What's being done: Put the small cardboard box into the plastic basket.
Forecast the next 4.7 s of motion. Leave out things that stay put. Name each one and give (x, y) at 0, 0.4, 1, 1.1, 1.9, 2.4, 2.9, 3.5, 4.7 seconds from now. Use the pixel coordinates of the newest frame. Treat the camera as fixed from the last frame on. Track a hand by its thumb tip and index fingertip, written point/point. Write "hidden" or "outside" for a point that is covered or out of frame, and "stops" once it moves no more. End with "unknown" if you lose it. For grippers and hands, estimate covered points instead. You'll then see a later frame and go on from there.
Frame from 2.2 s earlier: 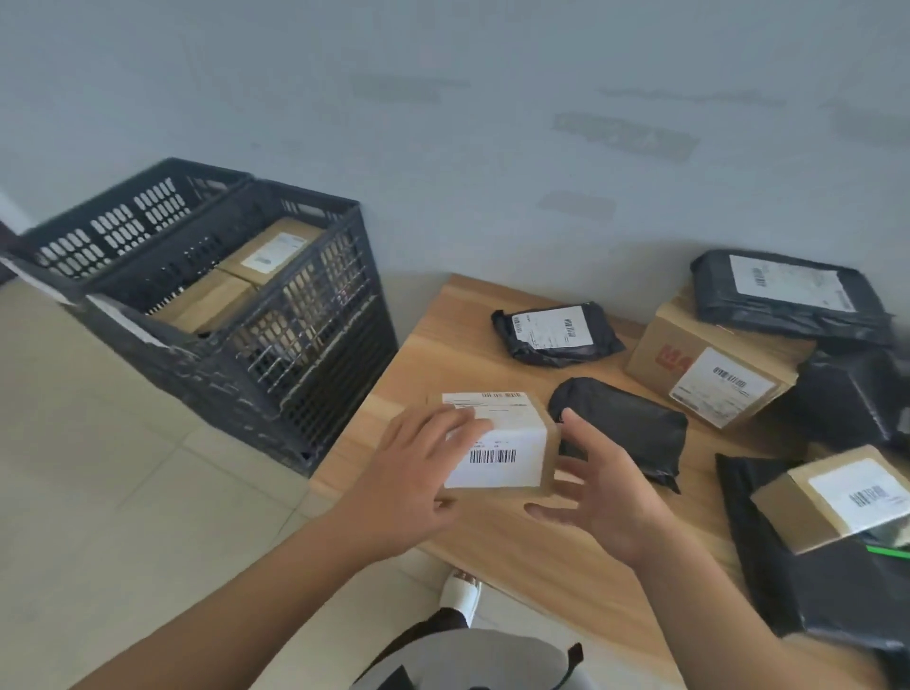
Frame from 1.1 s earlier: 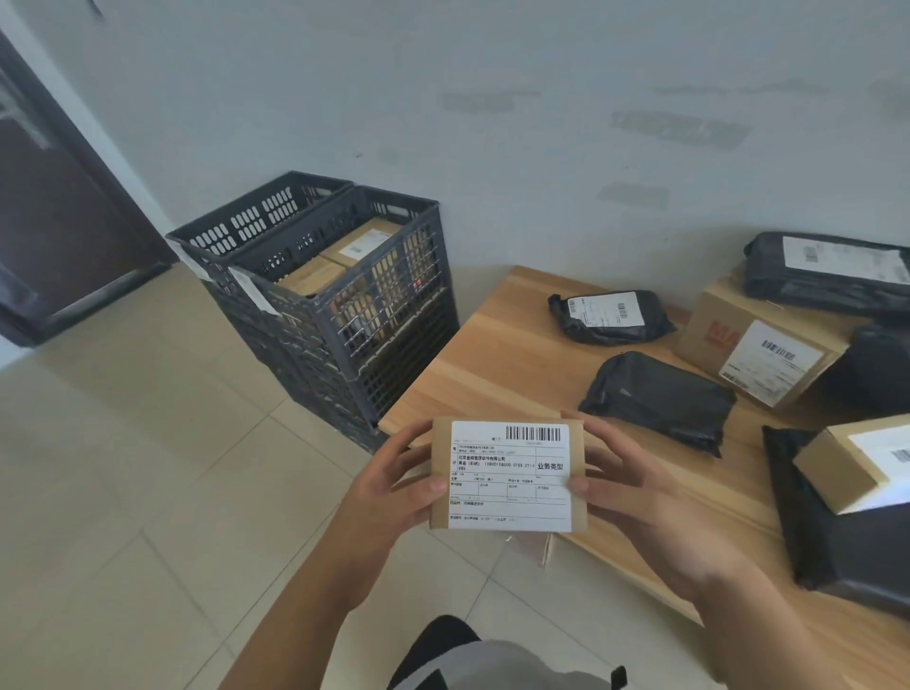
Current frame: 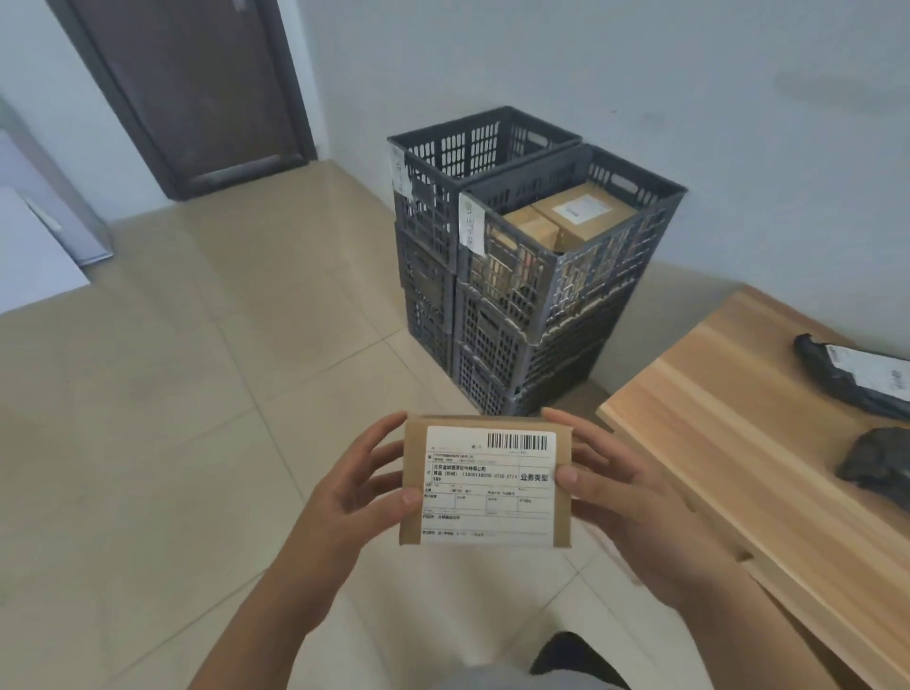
small cardboard box with white label: (486, 481) (445, 375) (433, 248) (425, 241) (434, 155) (511, 160) (568, 171) (534, 262) (539, 270)
left hand: (420, 505)/(410, 420) (389, 386)/(389, 328) (390, 249)/(390, 238) (386, 239)/(389, 235) (414, 152)/(435, 163) (493, 161)/(516, 157) (519, 208)/(538, 197) (501, 242)/(541, 221) (501, 244)/(540, 223)
right hand: (562, 482)/(544, 420) (509, 379)/(502, 339) (475, 257)/(471, 239) (467, 251)/(464, 234) (471, 168)/(476, 166) (513, 167)/(535, 163) (564, 187)/(596, 175) (533, 277)/(548, 264) (542, 288)/(560, 274)

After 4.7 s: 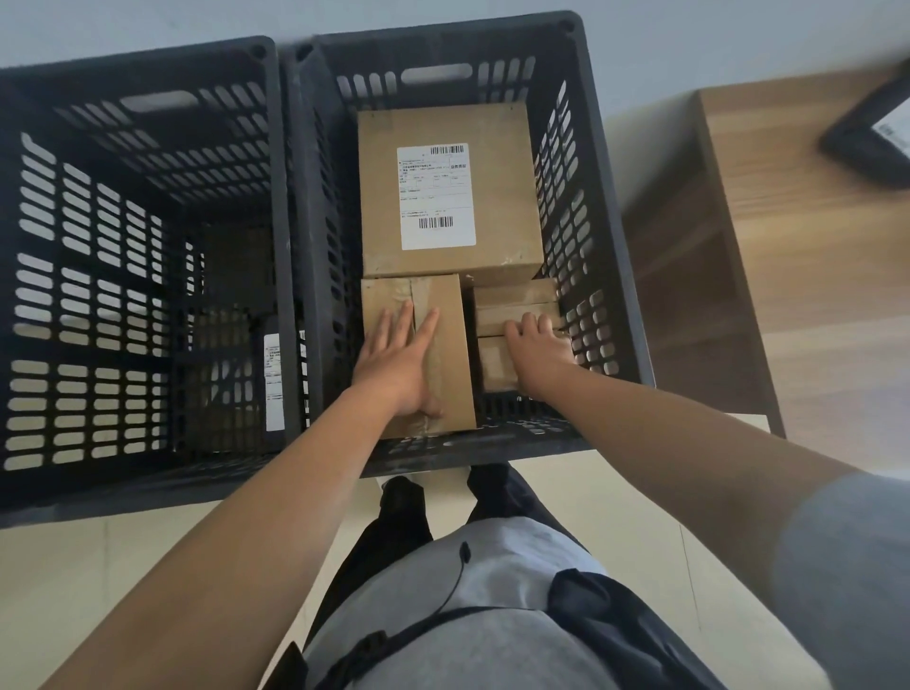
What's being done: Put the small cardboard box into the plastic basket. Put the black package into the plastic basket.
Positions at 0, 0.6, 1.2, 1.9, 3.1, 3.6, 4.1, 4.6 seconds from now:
small cardboard box with white label: (506, 364) (528, 370) (528, 370) (528, 370) hidden hidden hidden hidden
black plastic package with white label: (874, 135) (874, 135) (874, 135) (874, 135) (874, 135) outside outside outside
left hand: (440, 410)/(429, 303) (440, 409)/(432, 302) (502, 381)/(515, 356) (818, 555)/(856, 556) outside/(904, 200) outside outside outside
right hand: (535, 379)/(517, 325) (513, 323)/(522, 303) (630, 438)/(626, 427) outside outside outside outside outside

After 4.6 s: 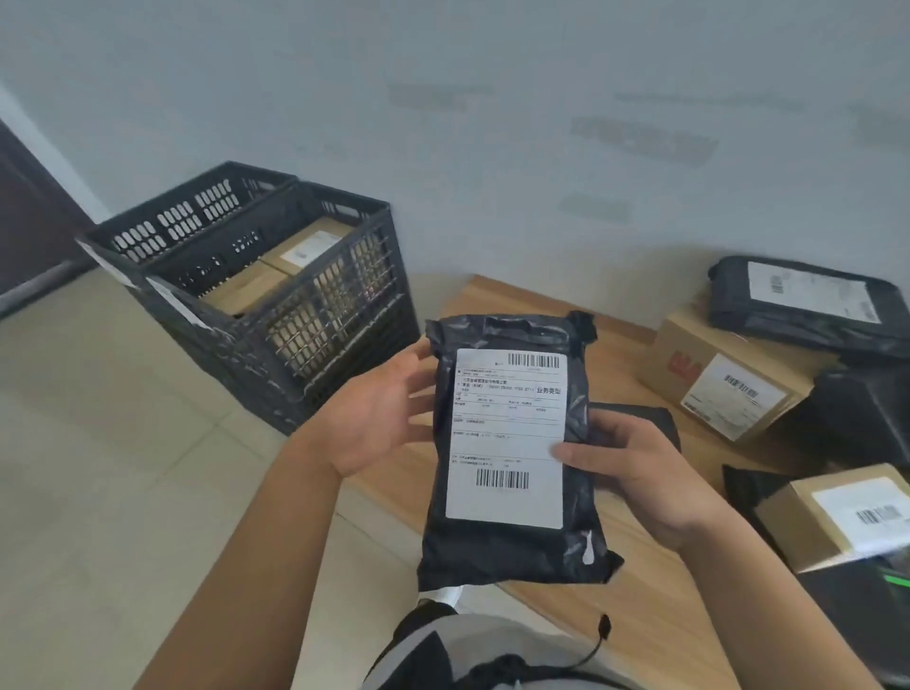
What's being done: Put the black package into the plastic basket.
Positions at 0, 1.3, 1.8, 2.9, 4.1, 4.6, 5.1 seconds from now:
black plastic package with white label: (510, 448) (433, 551) (278, 560) outside (144, 227) (190, 212) (223, 203)
left hand: (447, 361)/(466, 351) (362, 601)/(376, 582) (236, 602)/(235, 590) outside/(6, 539) (102, 266)/(111, 262) (166, 263)/(174, 261) (201, 257)/(211, 253)
right hand: (556, 453)/(542, 428) (499, 569)/(481, 527) (341, 581)/(339, 537) (96, 511)/(98, 491) (188, 250)/(195, 244) (230, 256)/(244, 245) (262, 255)/(278, 246)

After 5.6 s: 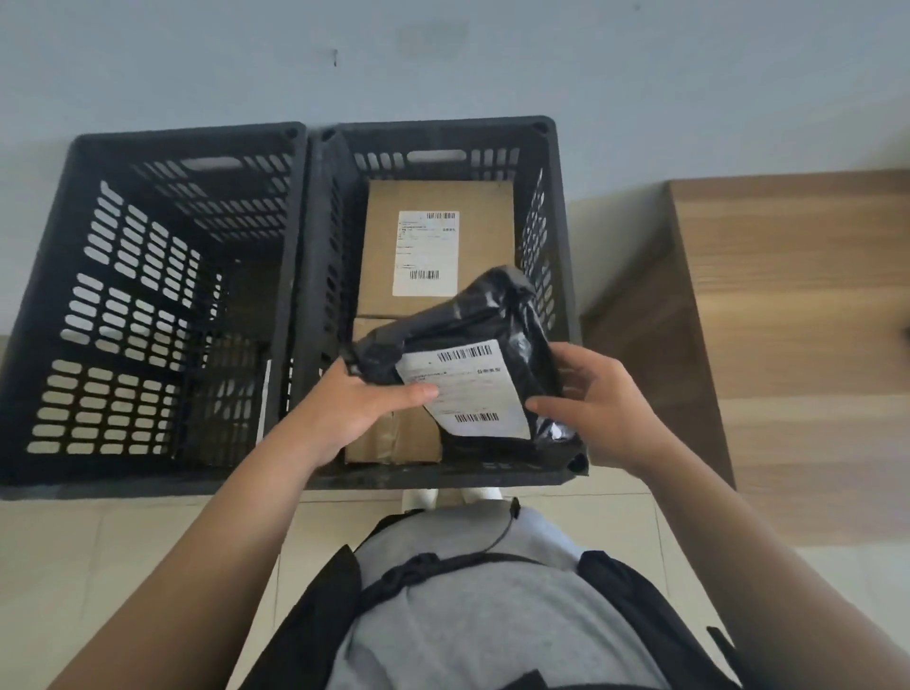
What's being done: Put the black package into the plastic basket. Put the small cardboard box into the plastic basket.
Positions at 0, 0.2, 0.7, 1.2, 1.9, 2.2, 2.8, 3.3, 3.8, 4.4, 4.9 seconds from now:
black plastic package with white label: (466, 377) (458, 412) (511, 438) (500, 445) (497, 446) (496, 453) (522, 457) (522, 457) (522, 457) hidden hidden
left hand: (436, 392)/(442, 349) (434, 420)/(443, 387) (477, 460)/(490, 419) (484, 465)/(488, 434) (524, 409)/(516, 390) (530, 439)/(518, 445) (565, 434)/(560, 455) (649, 406)/(673, 413) outside outside outside
right hand: (535, 405)/(523, 355) (514, 444)/(502, 399) (548, 450)/(549, 397) (532, 450)/(527, 423) (550, 433)/(548, 412) (571, 450)/(565, 431) (577, 490)/(571, 472) (706, 564)/(707, 542) outside outside outside

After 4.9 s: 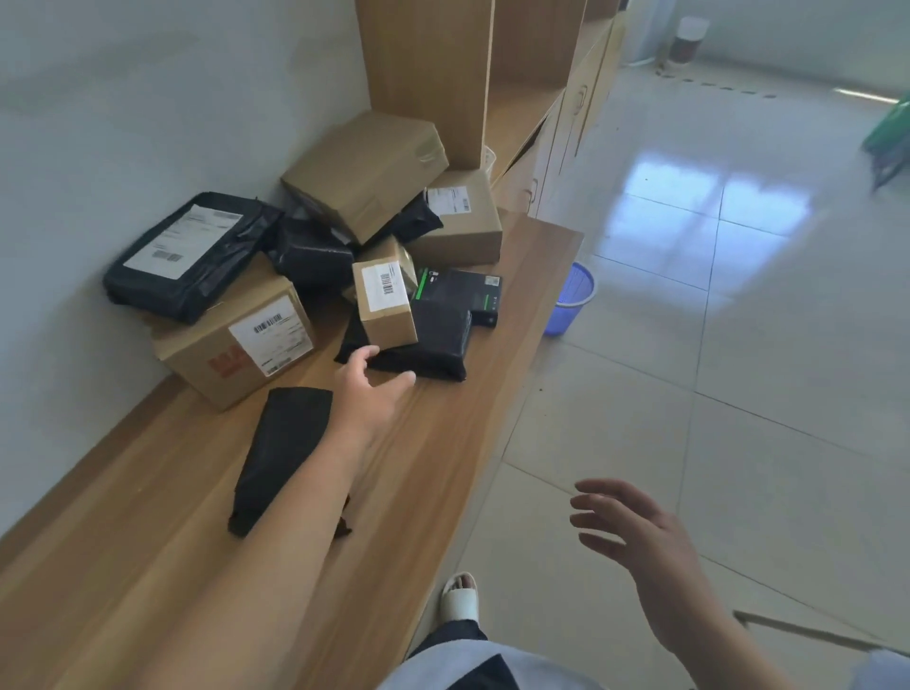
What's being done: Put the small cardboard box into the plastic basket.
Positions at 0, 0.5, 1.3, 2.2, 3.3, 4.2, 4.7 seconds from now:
small cardboard box with white label: (384, 300) (380, 298) (549, 262) (720, 193) (752, 285) outside hidden
left hand: (410, 369)/(380, 344) (409, 313)/(349, 293) (613, 271)/(511, 304) (754, 195)/(686, 168) (806, 325)/(709, 288) unknown
right hand: (590, 505)/(575, 496) (591, 358)/(577, 355) (591, 278)/(557, 268) (802, 145)/(688, 151) (844, 219)/(714, 220) unknown

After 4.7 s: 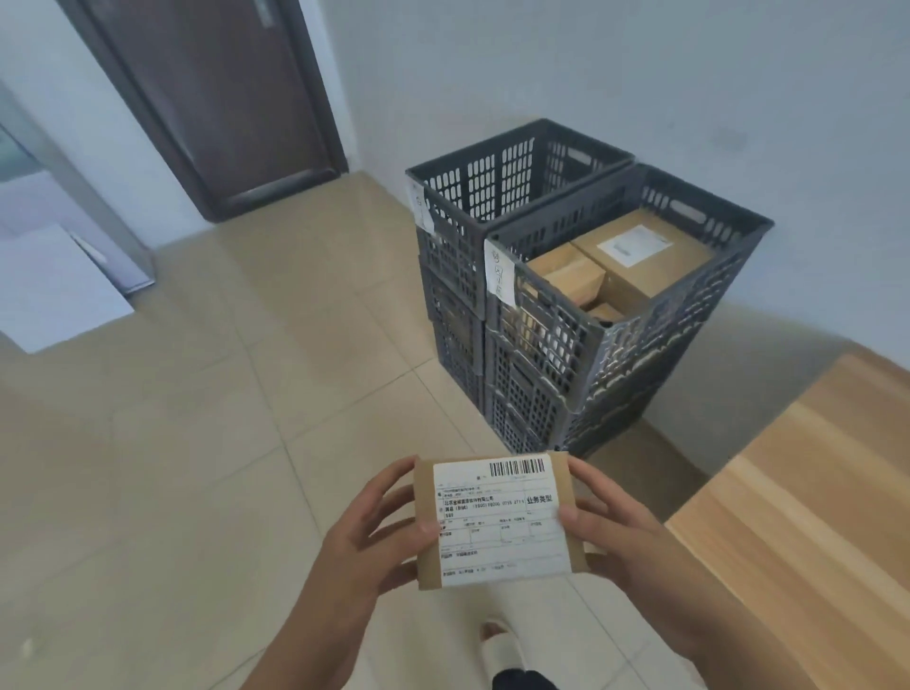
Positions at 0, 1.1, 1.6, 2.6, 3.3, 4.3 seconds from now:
small cardboard box with white label: (498, 519) (374, 159) (442, 130) (460, 207) (455, 223) (447, 218)
left hand: (436, 541)/(424, 460) (357, 177)/(373, 161) (429, 156)/(450, 134) (445, 158)/(440, 175) stops
right hand: (560, 517)/(544, 461) (419, 195)/(433, 192) (455, 147)/(463, 148) (470, 208)/(498, 222) (462, 237)/(474, 244) (477, 204)/(487, 213)

